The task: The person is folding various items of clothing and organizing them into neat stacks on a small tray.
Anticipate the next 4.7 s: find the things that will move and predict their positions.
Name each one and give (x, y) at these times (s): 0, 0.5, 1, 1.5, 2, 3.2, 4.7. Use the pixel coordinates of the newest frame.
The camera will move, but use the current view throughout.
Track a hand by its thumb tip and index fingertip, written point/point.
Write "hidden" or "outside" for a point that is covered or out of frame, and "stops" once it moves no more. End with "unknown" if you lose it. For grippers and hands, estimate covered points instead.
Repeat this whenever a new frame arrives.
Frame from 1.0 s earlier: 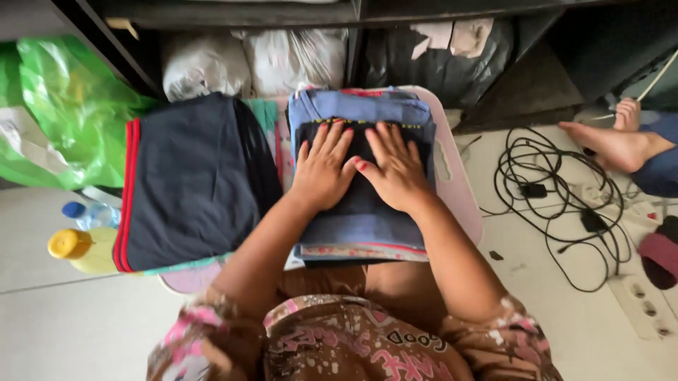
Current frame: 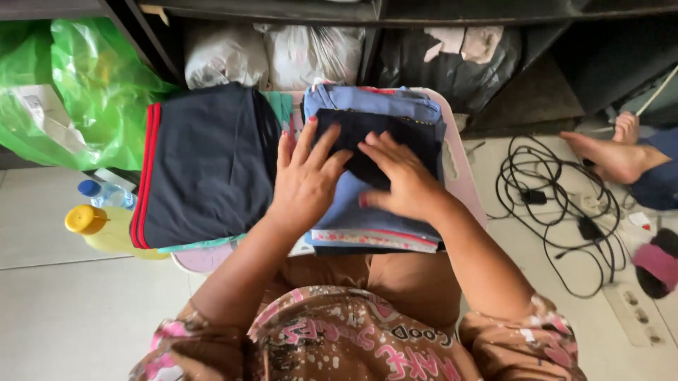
plain dark navy garment: (373, 145) (375, 46) (189, 107) (199, 137) stops
blue T-shirt: (355, 196) (355, 196) (355, 196) (355, 196) (375, 151) (388, 179) (310, 5)
left hand: (344, 164)/(350, 151) (375, 207)/(370, 166) (373, 207)/(358, 182) (358, 193)/(344, 156) (342, 220)/(340, 209) (354, 157)/(342, 117) (366, 217)/(355, 176)
right hand: (371, 202)/(367, 146) (433, 36)/(407, 23) (215, 163)/(208, 136) (405, 177)/(415, 149) (431, 233)/(428, 219) (411, 152)/(421, 128) (318, 43)/(306, 25)

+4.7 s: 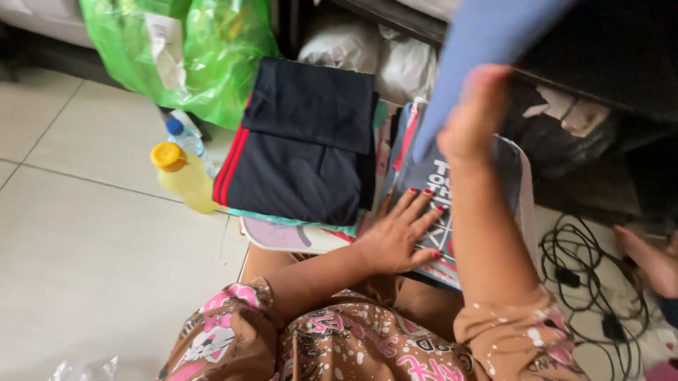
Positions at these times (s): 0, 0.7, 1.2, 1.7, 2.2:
blue T-shirt: (487, 48) (317, 102) stops
gray printed T-shirt: (443, 185) (443, 185) (476, 197) (479, 193) (505, 223)
left hand: (434, 252)/(437, 209) (420, 264)/(431, 213) (406, 234)/(415, 225) (414, 223)/(421, 214) (415, 237)/(428, 229)
right hand: (488, 87)/(470, 63) (457, 213)/(465, 184) (490, 288)/(492, 269) (512, 275)/(511, 270) (583, 305)/(593, 309)

